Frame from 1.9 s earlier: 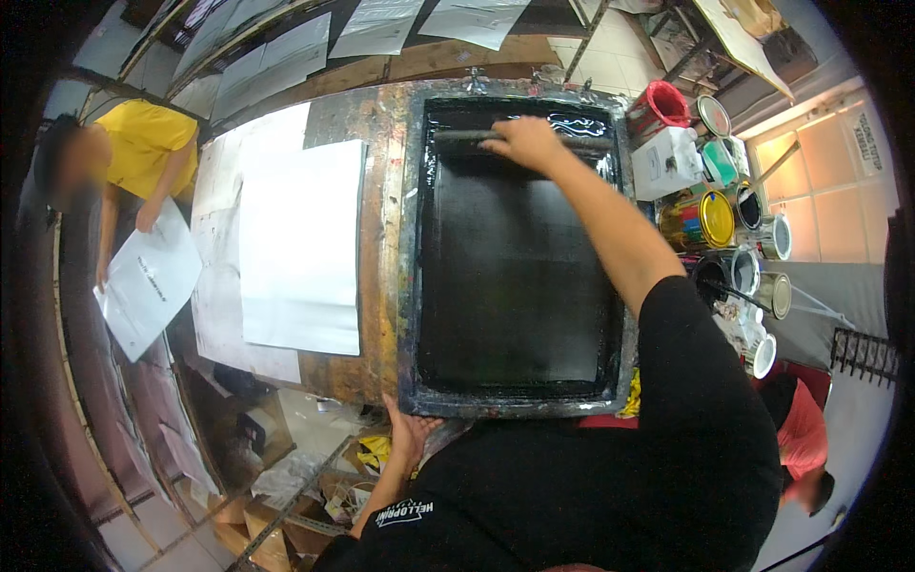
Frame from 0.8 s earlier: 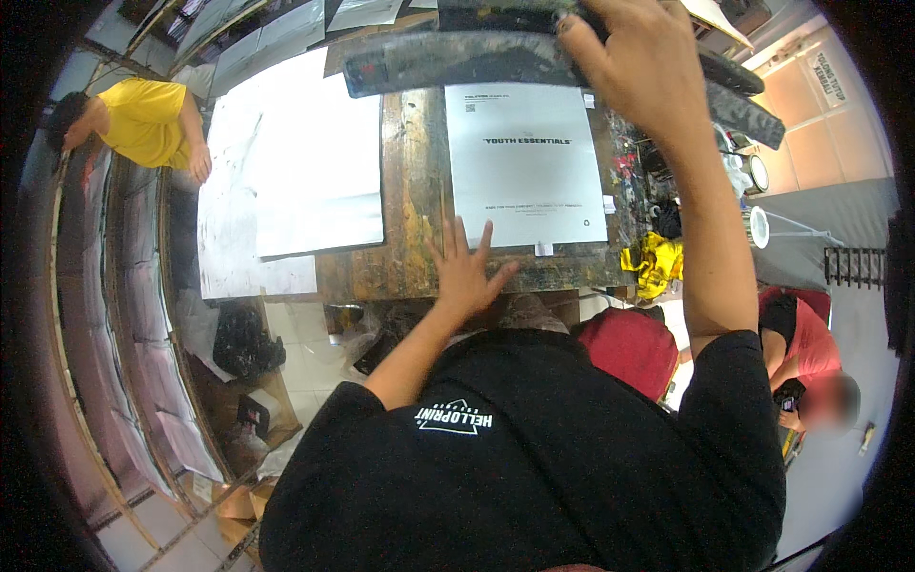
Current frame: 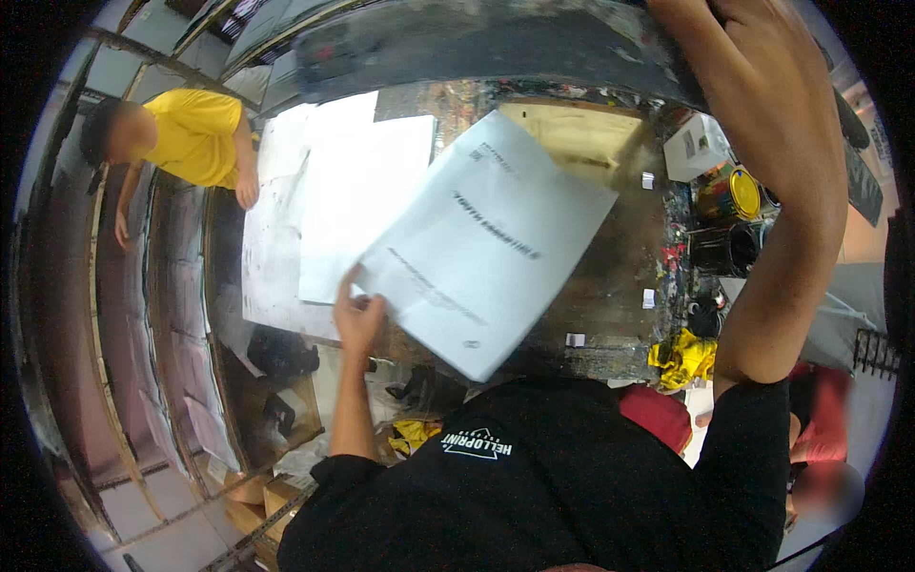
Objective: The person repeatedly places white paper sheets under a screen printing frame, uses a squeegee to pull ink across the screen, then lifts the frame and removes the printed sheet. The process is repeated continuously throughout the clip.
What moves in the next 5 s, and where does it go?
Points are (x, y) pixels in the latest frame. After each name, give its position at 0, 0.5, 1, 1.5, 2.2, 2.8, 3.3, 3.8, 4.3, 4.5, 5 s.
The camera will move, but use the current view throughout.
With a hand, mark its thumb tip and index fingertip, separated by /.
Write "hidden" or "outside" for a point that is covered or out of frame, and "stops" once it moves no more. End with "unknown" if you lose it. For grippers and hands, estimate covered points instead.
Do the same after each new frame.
ink-stained squeegee: (683, 139) (678, 85) (732, 93) (735, 91) hidden hidden hidden hidden hidden hidden hidden
black screen printing frame: (572, 40) (568, 121) (579, 127) (601, 126) (627, 134) (647, 127) (584, 120) (601, 128) (615, 139) (638, 170) (630, 148)
stack of white sheets: (350, 193) (350, 193) (350, 193) (367, 216) (368, 218) (526, 218) (559, 235) (569, 231) stops
white sheet with black print: (486, 243) (322, 237) (285, 295) (285, 295) (285, 295) (285, 295) hidden hidden hidden hidden hidden
left hand: (376, 300)/(358, 267) (270, 234)/(249, 221) (428, 240)/(414, 224) (429, 218)/(421, 212) (426, 216)/(426, 213) (596, 218)/(597, 211) (643, 242)/(633, 211) (515, 244)/(482, 226) (512, 239)/(479, 223) (510, 221)/(482, 212) (503, 215)/(490, 221)
right hand: outside/(686, 29) (643, 95)/(699, 95) (633, 82)/(698, 96) (643, 79)/(708, 98) (639, 60)/(697, 101) (655, 45)/(701, 87) (625, 67)/(668, 78) (631, 33)/(677, 66) (641, 50)/(672, 68) (694, 93)/(709, 110) (647, 51)/(684, 76)

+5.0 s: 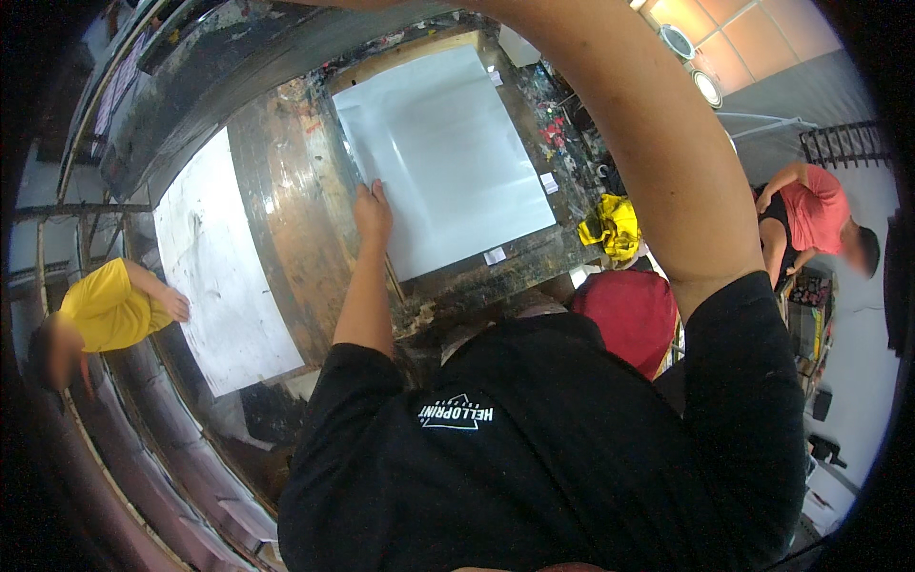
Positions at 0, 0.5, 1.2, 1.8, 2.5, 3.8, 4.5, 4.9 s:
ink-stained squeegee: hidden hidden hidden hidden hidden hidden (503, 245) (480, 210)
black screen printing frame: (315, 31) (309, 40) (315, 27) (308, 16) outside hidden (448, 161) (447, 158)
left hand: (377, 180)/(371, 193) (378, 184)/(373, 196) (376, 189)/(372, 199) (379, 198)/(373, 208) (414, 123)/(384, 103) (463, 270)/(468, 253) (368, 318)/(420, 292) (386, 315)/(425, 301)

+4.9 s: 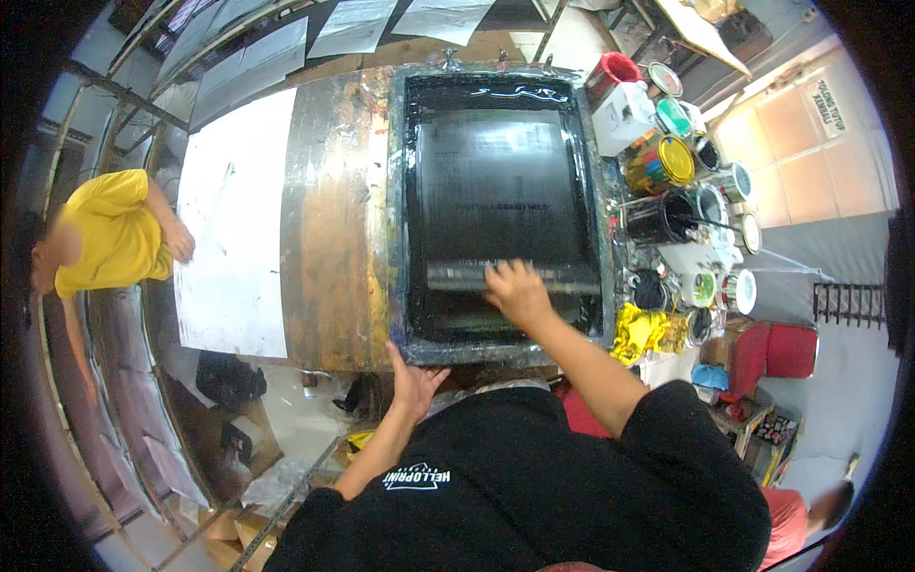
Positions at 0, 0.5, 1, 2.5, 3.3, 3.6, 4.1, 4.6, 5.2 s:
ink-stained squeegee: (513, 277) (496, 95) (539, 311) (642, 43) (517, 319) (498, 158) (502, 140) (585, 238) (597, 170)
black screen printing frame: (500, 214) (498, 216) (513, 223) (534, 101) (502, 212) (494, 214) (497, 217) (541, 240) (534, 41)
white sheet with black print: hidden hidden hidden (344, 244) (214, 280) (214, 280) (214, 280) (214, 280) hidden
white sheet with black print: hidden hidden hidden hidden hidden hidden hidden (503, 344) (508, 218)
left hand: (388, 341)/(426, 339) (373, 368)/(417, 361) (355, 356)/(415, 336) (231, 292)/(215, 269) (384, 334)/(424, 331) (378, 350)/(410, 349) (368, 365)/(404, 356) (351, 345)/(411, 294) (489, 310)/(470, 279)
right hand: (490, 296)/(489, 268) (464, 104)/(476, 96) (503, 309)/(522, 282) (556, 33)/(607, 11) (494, 333)/(493, 308) (471, 175)/(476, 154) (470, 148)/(482, 134) (524, 253)/(554, 216) outside

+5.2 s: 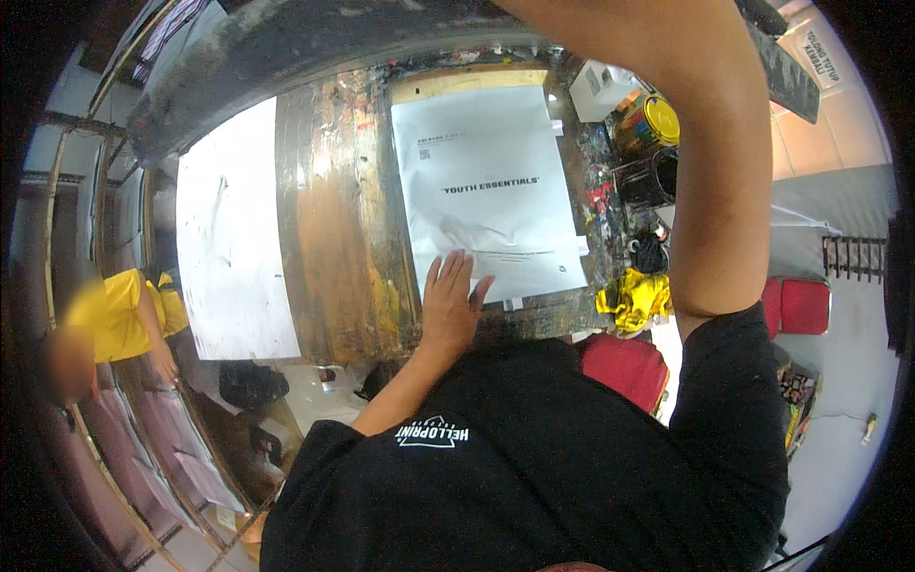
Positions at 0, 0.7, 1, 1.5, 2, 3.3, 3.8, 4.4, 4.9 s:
ink-stained squeegee: (548, 142) (535, 41) (566, 154) (518, 287) (475, 64) (559, 23) outside (556, 182) (514, 285)
black screen printing frame: (443, 29) (461, 112) (498, 166) (492, 184) (486, 189) (493, 97) (460, 14) (485, 180) (491, 181)
white sheet with black print: (489, 196) (298, 241) (193, 369) (193, 369) (193, 369) hidden hidden hidden hidden
white sheet with black print: hidden hidden hidden hidden hidden (475, 249) (403, 218) (189, 385) (189, 385)
left hand: (487, 288)/(465, 260) (241, 309)/(233, 292) (323, 291)/(318, 234) (397, 320)/(435, 320) (388, 353)/(423, 345) (498, 314)/(454, 280) (325, 316)/(301, 288) (332, 316)/(345, 252) (396, 320)/(433, 316)
right hand: outside (436, 48)/(499, 24) (488, 173)/(517, 84) (499, 301)/(494, 277) (443, 75)/(454, 65) (462, 32)/outside outside (486, 216)/(509, 116) (495, 303)/(490, 277)

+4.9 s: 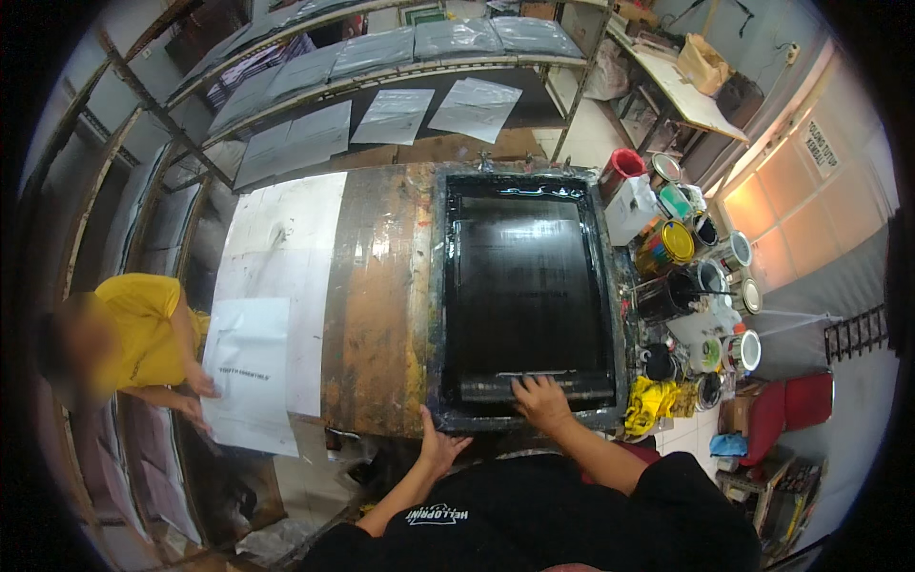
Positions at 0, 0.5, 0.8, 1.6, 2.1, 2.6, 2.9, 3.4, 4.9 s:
ink-stained squeegee: (535, 388) (524, 187) (531, 257) (615, 204) (617, 168) (617, 136) (560, 378) (528, 288) (606, 188)
black screen printing frame: (526, 293) (521, 299) (520, 301) (555, 251) (570, 139) (523, 180) (524, 303) (523, 300) (547, 233)
white sheet with black print: hidden hidden hidden (525, 349) (543, 277) (327, 319) (285, 335) (285, 335) hidden
left hand: (422, 403)/(453, 408) (408, 427)/(438, 429) (410, 424)/(436, 421) (513, 425)/(478, 382) (445, 371)/(431, 347) (272, 324)/(246, 309) (393, 416)/(455, 392) (418, 412)/(447, 420) (517, 426)/(477, 383)
right hand: (515, 402)/(514, 378) (500, 196)/(509, 189) (507, 265)/(515, 251) (575, 201)/(607, 199) (569, 82)/(605, 85) (576, 140)/(587, 92) (540, 385)/(545, 358) (507, 302)/(509, 280) (574, 187)/(613, 193)

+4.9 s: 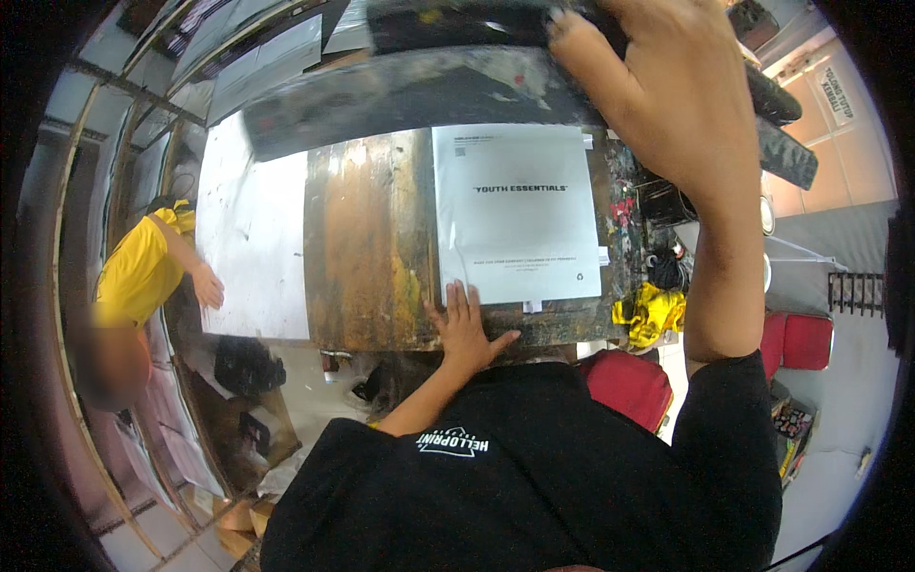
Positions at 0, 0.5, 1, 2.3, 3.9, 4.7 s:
ink-stained squeegee: (608, 29) (623, 55) (635, 77) (520, 177) outside (522, 208)
black screen printing frame: (529, 86) outside (525, 107) (514, 198) (494, 25) (514, 193)
white sheet with black print: (516, 210) (517, 171) (304, 220) (304, 220) hidden hidden
white sheet with black print: hidden hidden hidden hidden (314, 229) (311, 207)
left hand: (516, 332)/(470, 285) (411, 279)/(411, 249) (300, 244)/(285, 210) (394, 342)/(427, 335) (239, 258)/(221, 241) (405, 321)/(439, 327)
right hand: (561, 21)/(617, 40) outside (580, 91)/(600, 39) (499, 181)/(508, 161) outside (502, 224)/(501, 197)

